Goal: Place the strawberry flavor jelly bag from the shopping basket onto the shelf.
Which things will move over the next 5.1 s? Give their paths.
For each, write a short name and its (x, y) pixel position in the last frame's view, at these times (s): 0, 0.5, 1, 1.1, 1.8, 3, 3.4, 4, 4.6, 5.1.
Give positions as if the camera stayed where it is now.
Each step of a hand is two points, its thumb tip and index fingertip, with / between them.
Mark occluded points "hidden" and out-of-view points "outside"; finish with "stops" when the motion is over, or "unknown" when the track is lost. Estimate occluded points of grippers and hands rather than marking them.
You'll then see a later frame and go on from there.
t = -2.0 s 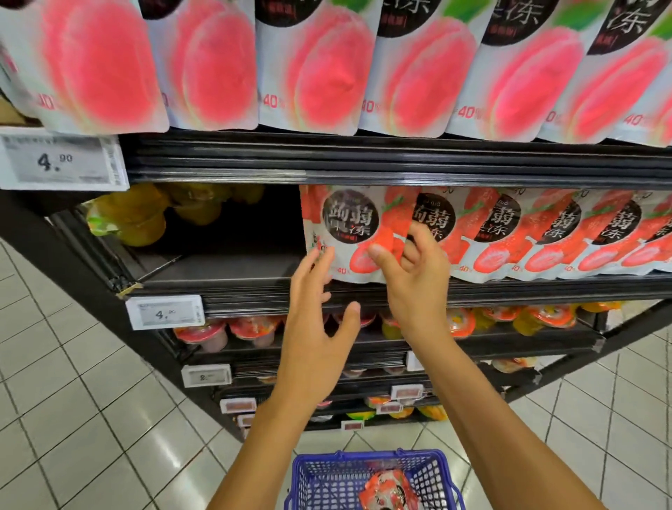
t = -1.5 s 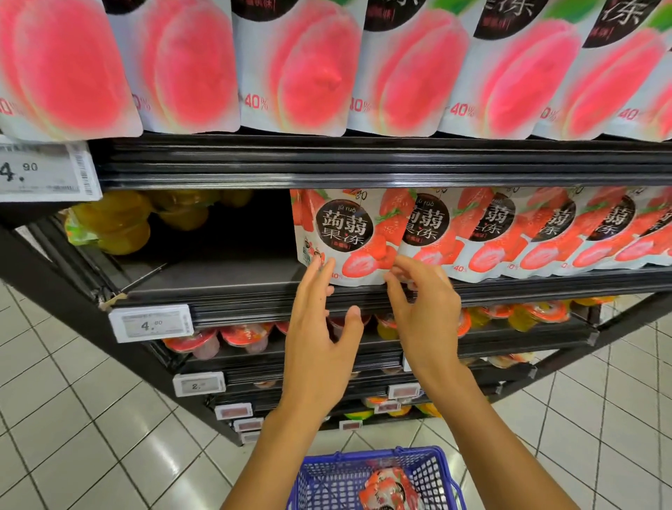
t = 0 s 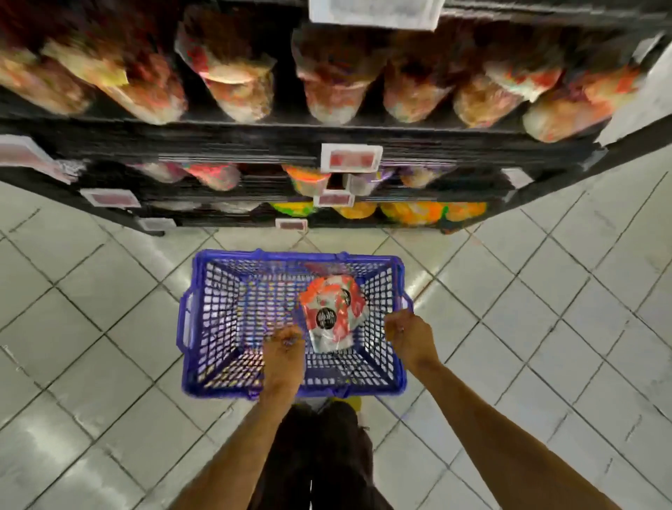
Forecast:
strawberry jelly bag: (352, 298) (343, 292) (335, 292) (339, 310) (532, 91) hidden hidden hidden hidden hidden
strawberry jelly bag: (326, 317) (326, 317) (320, 325) (311, 325) (148, 120) hidden hidden hidden hidden hidden
left hand: (297, 337)/(299, 333) (317, 334)/(316, 337) (320, 335)/(314, 338) (313, 337)/(307, 336) (135, 191)/(112, 233) unknown
right hand: (390, 325)/(385, 331) (346, 311)/(351, 308) (335, 321)/(340, 325) (333, 322)/(338, 328) (415, 232)/(447, 208) unknown

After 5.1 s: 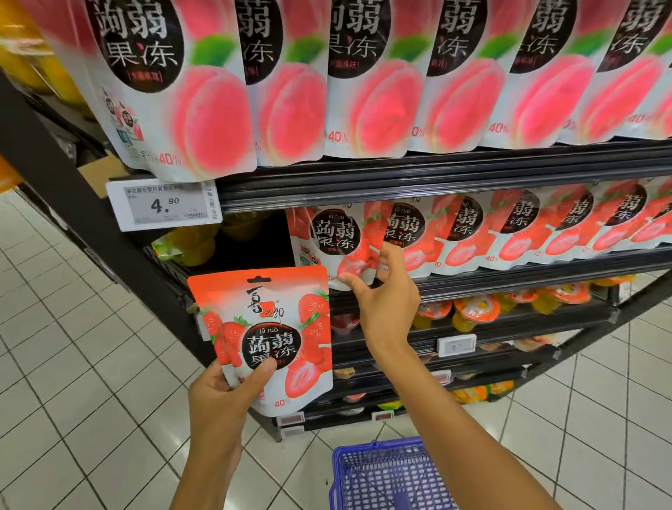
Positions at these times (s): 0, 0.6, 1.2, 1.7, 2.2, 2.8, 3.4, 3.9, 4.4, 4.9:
strawberry jelly bag: (336, 240) (346, 232) (359, 241) stops
strawberry jelly bag: (268, 339) (285, 318) (299, 302) (308, 266) (296, 256) (287, 255) stops
left hand: (270, 369)/(259, 349) (289, 348)/(282, 331) (295, 322)/(285, 303) (283, 295)/(248, 263) (317, 308)/(286, 264) (306, 308)/(270, 259) (307, 309)/(272, 262) (341, 308)/(336, 264) (372, 315)/(369, 272) (407, 305)/(413, 262)
right hand: (337, 271)/(367, 247) (380, 264)/(391, 267) (352, 300)/(343, 291) (335, 270)/(345, 239) (321, 270)/(325, 241) (326, 281)/(319, 258) (327, 284)/(328, 271) (383, 267)/(387, 266) (405, 267)/(406, 267) (440, 263)/(438, 266)

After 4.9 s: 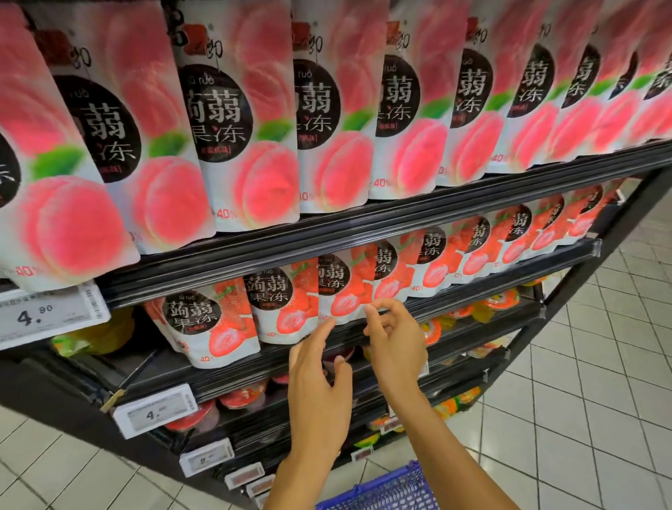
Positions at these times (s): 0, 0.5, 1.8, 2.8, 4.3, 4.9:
blue shopping basket: (386, 493) (386, 493) (386, 493) (386, 493) (386, 493) outside
left hand: (341, 354)/(338, 311) (382, 343)/(388, 305) (482, 301)/(486, 266) (534, 284)/(534, 248) (435, 505)/(429, 501) outside
right hand: (370, 303)/(369, 306) (411, 286)/(409, 280) (499, 255)/(494, 256) (559, 237)/(559, 233) (526, 400)/(521, 412) (465, 502)/(475, 498)

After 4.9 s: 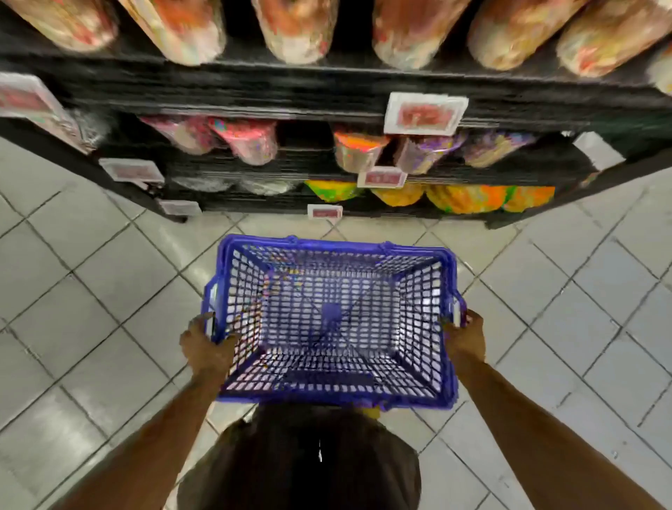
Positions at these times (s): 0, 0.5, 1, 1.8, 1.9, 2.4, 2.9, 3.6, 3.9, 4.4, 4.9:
blue shopping basket: (332, 321) (315, 348) outside hidden hidden hidden hidden hidden hidden outside outside
left hand: (240, 334)/(216, 328) (153, 364)/(141, 360) unknown
right hand: (436, 316)/(452, 317) (475, 337)/(486, 335) (363, 414)/(387, 365) unknown

